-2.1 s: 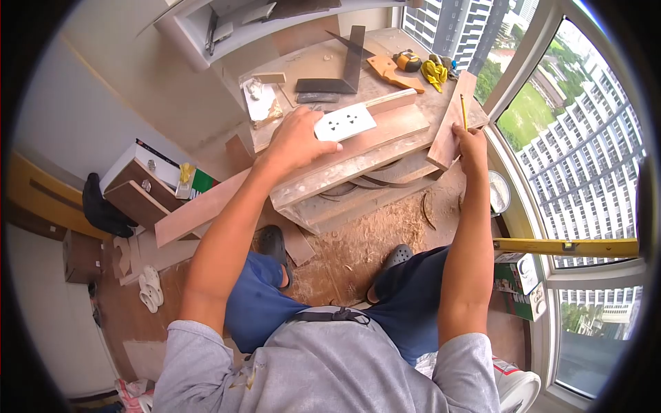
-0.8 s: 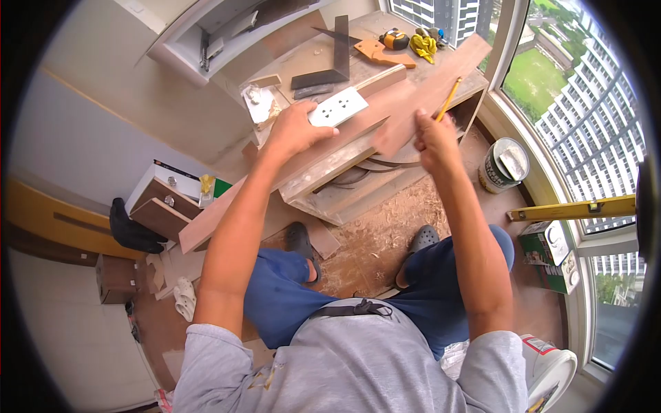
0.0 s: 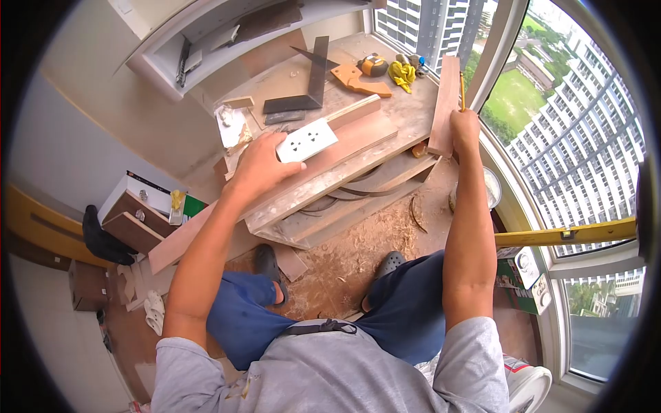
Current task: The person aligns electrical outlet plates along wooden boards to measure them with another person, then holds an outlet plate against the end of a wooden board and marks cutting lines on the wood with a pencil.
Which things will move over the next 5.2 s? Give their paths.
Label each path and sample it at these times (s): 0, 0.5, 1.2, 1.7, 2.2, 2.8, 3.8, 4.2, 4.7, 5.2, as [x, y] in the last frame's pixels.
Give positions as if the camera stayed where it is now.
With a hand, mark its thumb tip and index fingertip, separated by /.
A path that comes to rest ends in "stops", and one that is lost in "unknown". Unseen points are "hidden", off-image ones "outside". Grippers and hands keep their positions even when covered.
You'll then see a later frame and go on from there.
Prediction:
white electrical outlet plate: [307, 141] [313, 142] [493, 126] [445, 117] [277, 340] [291, 371] [254, 373] [265, 367] [265, 348] [252, 332]
yellow pencil: [463, 93] [484, 101] [531, 126] [496, 58] [44, 117] [219, 274] [182, 248] [189, 245] [332, 322] [285, 265]
long L-shaped plywood board assembly: [268, 181] [268, 181] [281, 179] [163, 246] [293, 226] [340, 281] [269, 326] [285, 312] [274, 300] [265, 297]
left hand: [300, 163]/[288, 140] [306, 162]/[288, 131] [349, 113]/[334, 109] [45, 260]/[55, 199] [262, 294]/[215, 268] [326, 316]/[267, 282] [290, 410]/[186, 323] [297, 403]/[221, 305] [308, 395]/[195, 315] [195, 286]/[216, 254]
right hand: [456, 109]/[455, 113] [387, 97]/[389, 114] [515, 123]/[510, 129] [467, 85]/[447, 91] [186, 290]/[225, 237] [253, 332]/[275, 309] [214, 311]/[250, 301] [218, 317]/[239, 280] [289, 347]/[306, 309] [251, 312]/[262, 299]

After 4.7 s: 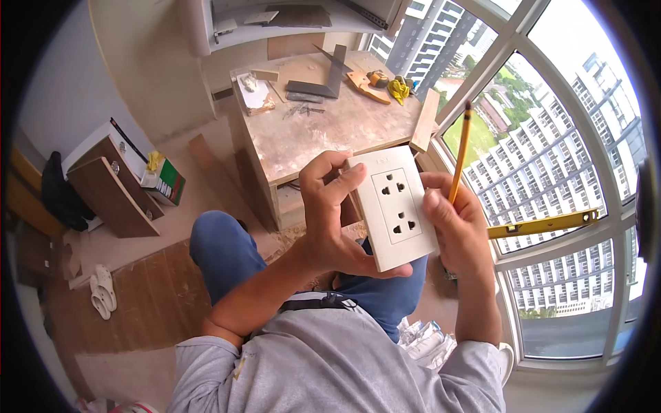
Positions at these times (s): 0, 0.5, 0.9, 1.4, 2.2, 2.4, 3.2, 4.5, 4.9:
white electrical outlet plate: [393, 208] [381, 196] [333, 102] [341, 89] [377, 83] [381, 85] outside hidden hidden
yellow pencil: [461, 155] [442, 129] [415, 101] [382, 67] [428, 109] [434, 109] [384, 68] outside outside
long L-shaped plywood board assembly: [349, 206] [345, 213] [346, 170] [348, 147] [380, 150] [386, 148] [331, 132] [303, 92] [307, 76]
left hand: [408, 267]/[361, 165] [364, 143]/[368, 132] [327, 67]/[337, 68] [336, 58]/[338, 58] [346, 57]/[346, 52] [370, 113]/[360, 62] outside unknown
right hand: [433, 181]/[416, 179] [406, 164]/[391, 170] [385, 111]/[377, 105] [364, 91]/[376, 69] [404, 98]/[385, 82] [407, 96]/[386, 81] [356, 74]/[343, 66] outside unknown

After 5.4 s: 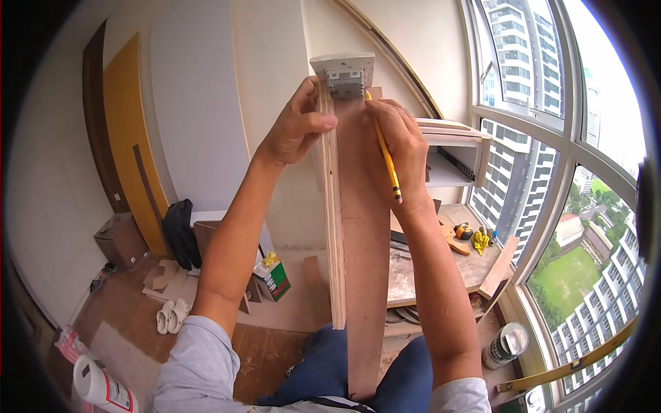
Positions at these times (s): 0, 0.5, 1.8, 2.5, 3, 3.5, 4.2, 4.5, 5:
white electrical outlet plate: [344, 74] [347, 75] [345, 83] [343, 84] [343, 85] [342, 85] [346, 84] [381, 40] [465, 192]
yellow pencil: [384, 148] [384, 149] [375, 153] [374, 153] [376, 155] [378, 160] [408, 83] [450, 55] [499, 221]
long L-shaped plywood board assembly: [362, 232] [363, 232] [360, 234] [358, 234] [358, 234] [358, 234] [361, 235] [360, 233] [350, 245]
left hand: [333, 116]/[339, 77] [335, 115]/[341, 77] [333, 122]/[339, 85] [331, 123]/[337, 86] [331, 124]/[338, 87] [330, 125]/[336, 89] [336, 123]/[342, 85] [331, 122]/[337, 88] [344, 183]/[346, 177]
right hand: [376, 122]/[373, 100] [378, 123]/[375, 101] [374, 132]/[370, 109] [372, 133]/[368, 110] [372, 134]/[369, 112] [373, 133]/[368, 114] [385, 84]/[378, 73] [409, 46]/[403, 52] [482, 196]/[478, 193]

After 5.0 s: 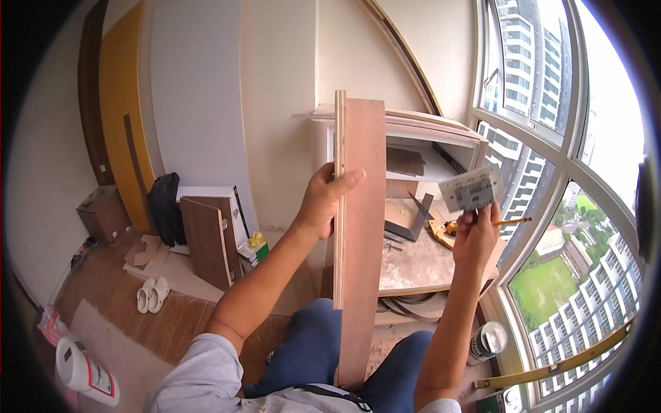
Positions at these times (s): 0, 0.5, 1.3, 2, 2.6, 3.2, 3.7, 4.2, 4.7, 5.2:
white electrical outlet plate: [471, 191] [445, 253] [439, 260] [442, 253] [434, 258] stops
yellow pencil: [501, 223] [474, 264] [469, 266] [466, 242] [450, 237] [486, 247] [507, 268] [503, 269] [499, 268] [515, 264]
long L-shaped plywood board assembly: [359, 232] [369, 230] [371, 270] [371, 268] [373, 267] [354, 223] [367, 275] [374, 280] [374, 282] [388, 276]
left hand: [360, 169]/[359, 163] [364, 206]/[363, 195] [370, 269]/[365, 257] [375, 273]/[364, 253] [371, 280]/[356, 257] [358, 186]/[354, 173] [397, 271]/[403, 265] [404, 274]/[407, 269] [411, 272]/[411, 264] [409, 260]/[409, 241]
right hand: [487, 197]/[483, 193] [457, 253]/[454, 251] [452, 259]/[449, 259] [453, 246]/[448, 250] [444, 246]/[445, 245] [471, 248]/[468, 252] [493, 266]/[490, 267] [490, 268]/[487, 269] [487, 268]/[484, 270] [500, 263]/[498, 262]

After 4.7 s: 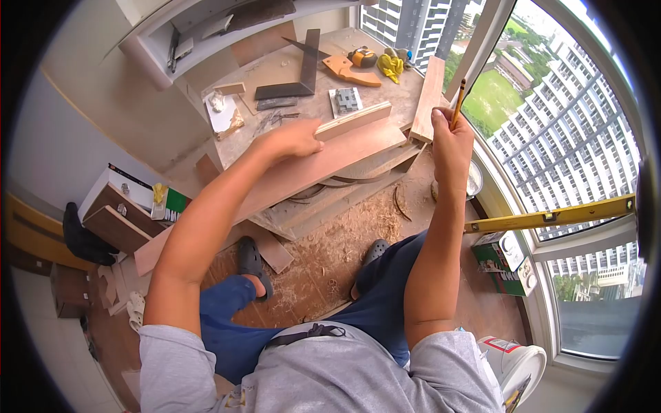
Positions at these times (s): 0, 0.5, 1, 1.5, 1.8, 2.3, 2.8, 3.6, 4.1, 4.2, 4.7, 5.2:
yellow pencil: [458, 105] [495, 109] [389, 239] [563, 154] [510, 102] [478, 79] [548, 110] [565, 135] [567, 131] [565, 131] [568, 133] [567, 128]
long L-shaped plywood board assembly: [279, 178] [285, 173] [265, 182] [282, 179] [293, 182] [299, 181] [282, 181] stops
left hand: [321, 142]/[317, 129] [303, 136]/[293, 106] [214, 220]/[200, 192] [228, 238]/[207, 189] [229, 231]/[215, 184] [233, 229]/[222, 186] [184, 208]/[165, 190] [164, 210]/[155, 198] [165, 211]/[157, 200] [165, 211]/[158, 199] [166, 211]/[156, 200] [162, 200]/[153, 188]
right hand: [437, 108]/[433, 110] [467, 107]/[461, 105] unknown

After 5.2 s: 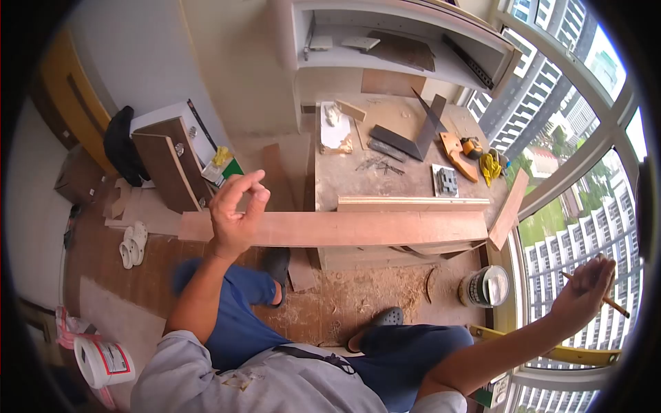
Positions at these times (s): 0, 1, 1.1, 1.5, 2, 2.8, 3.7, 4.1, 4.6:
yellow pencil: [597, 294] outside outside [475, 387] [427, 382] [213, 270] [165, 272] [287, 321] hidden
left hand: [263, 188]/[260, 171] [261, 201]/[263, 177] [269, 202]/[271, 177] [275, 220]/[276, 189] [404, 349]/[419, 349] [200, 228]/[217, 208] [128, 205]/[153, 195] [341, 308]/[349, 307] [323, 308]/[321, 315]
right hand: [611, 263]/[601, 262] [566, 396]/[565, 392] [547, 407]/[546, 401] [491, 385]/[481, 379] [413, 373]/[430, 363] [507, 319]/[507, 315] [502, 320]/[500, 314] [402, 248]/[398, 245] [339, 312]/[348, 314]

